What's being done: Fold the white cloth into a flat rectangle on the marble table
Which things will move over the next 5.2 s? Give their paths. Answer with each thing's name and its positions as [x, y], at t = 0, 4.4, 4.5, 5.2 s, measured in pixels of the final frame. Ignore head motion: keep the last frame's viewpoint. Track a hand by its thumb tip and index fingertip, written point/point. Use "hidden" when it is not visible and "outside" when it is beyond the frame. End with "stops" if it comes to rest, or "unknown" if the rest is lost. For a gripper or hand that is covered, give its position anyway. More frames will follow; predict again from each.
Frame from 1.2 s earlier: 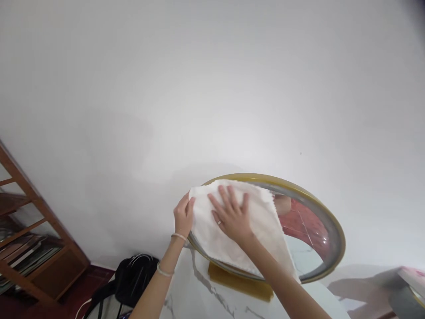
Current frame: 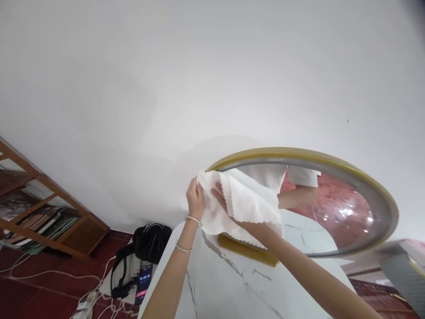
white cloth with scalloped edges: [239, 202] [286, 281] [292, 286] outside
left hand: [199, 181]/[205, 176] [263, 281]/[260, 260] [269, 292]/[269, 272] unknown

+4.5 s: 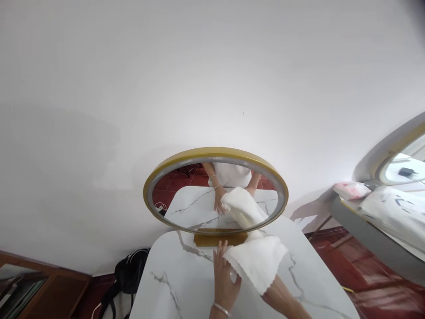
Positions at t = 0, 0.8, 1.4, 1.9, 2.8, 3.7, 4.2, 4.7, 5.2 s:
white cloth with scalloped edges: [256, 259] [284, 294] outside outside outside outside outside [291, 295] [280, 257]
right hand: [255, 282]/[244, 273] outside/[307, 300] outside outside outside outside outside [295, 271]/[291, 254] [274, 228]/[272, 217]

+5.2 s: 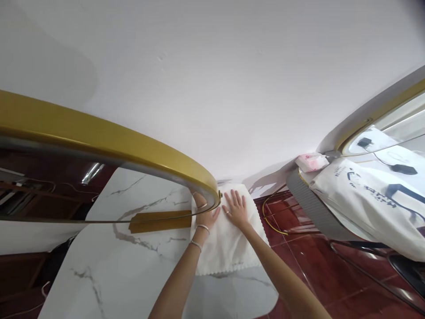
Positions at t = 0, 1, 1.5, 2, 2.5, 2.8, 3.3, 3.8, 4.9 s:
white cloth with scalloped edges: [224, 235] [229, 230] [220, 277] [181, 282] [151, 287] [172, 281] [115, 274] outside [126, 250]
left hand: [219, 208]/[214, 196] [227, 238]/[224, 221] [207, 280]/[204, 259] [173, 249]/[168, 232] [150, 254]/[152, 237] [170, 256]/[171, 236] [117, 243]/[119, 228] outside/[61, 315] [132, 218]/[135, 211]
right hand: [225, 207]/[226, 194] [238, 222]/[237, 209] [224, 288]/[225, 265] [191, 273]/[191, 250] [168, 253]/[169, 236] [185, 253]/[188, 237] [129, 250]/[129, 231] [88, 314]/[87, 301] [133, 228]/[132, 219]

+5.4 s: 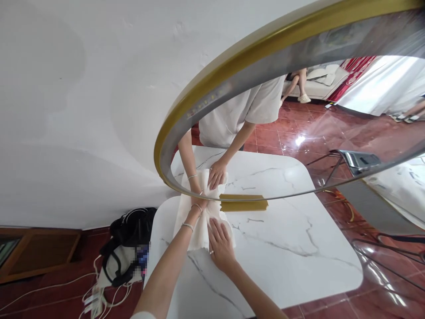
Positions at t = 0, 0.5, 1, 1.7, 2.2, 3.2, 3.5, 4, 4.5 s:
white cloth with scalloped edges: [205, 226] [205, 226] [209, 261] [194, 269] [221, 268] [223, 151] [203, 194] [309, 135] [210, 201]
left hand: [210, 189]/[207, 185] [208, 195]/[206, 189] [195, 250]/[198, 238] [155, 256]/[151, 259] [82, 263]/[105, 249] [166, 159]/[150, 138] [169, 197]/[169, 181] [274, 119]/[316, 85] [202, 212]/[197, 205]
right hand: [211, 241]/[206, 225] [213, 243]/[206, 226] [223, 264]/[223, 273] [224, 259]/[223, 241] [304, 248]/[283, 236] [202, 166]/[194, 139] [205, 193]/[199, 191] [302, 124]/[417, 60] [220, 200]/[220, 207]

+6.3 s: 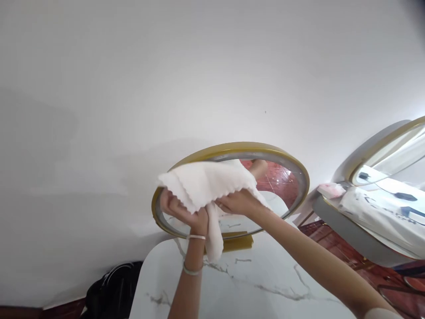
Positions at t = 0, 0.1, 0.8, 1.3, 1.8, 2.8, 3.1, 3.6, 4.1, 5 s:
white cloth with scalloped edges: [209, 188] [223, 171] [254, 238] [241, 259] [241, 266] outside outside outside outside outside
left hand: [197, 196]/[181, 192] [210, 177]/[193, 166] [271, 239]/[276, 241] [247, 248]/[250, 246] [249, 254]/[252, 252] outside outside outside outside outside
right hand: [218, 192]/[220, 192] [229, 182]/[229, 182] [267, 250]/[266, 245] [255, 256]/[252, 249] [259, 264]/[253, 254] [261, 302]/[258, 301] [281, 316]/[276, 310] unknown

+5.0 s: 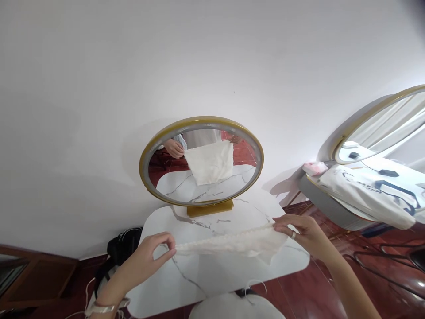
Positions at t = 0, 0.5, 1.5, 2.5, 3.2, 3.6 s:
white cloth with scalloped edges: [232, 245] [243, 235] [257, 237] [260, 233] [262, 225] [262, 220]
left hand: [177, 247]/[172, 255] [189, 231]/[189, 236] [242, 224]/[241, 211] [247, 233]/[247, 218] [258, 237]/[254, 220] [260, 229]/[255, 213]
right hand: [276, 228]/[273, 228] [302, 226]/[296, 219] [261, 218]/[259, 209] [261, 217]/[260, 205] [269, 224]/[268, 210] [268, 219]/[268, 206]

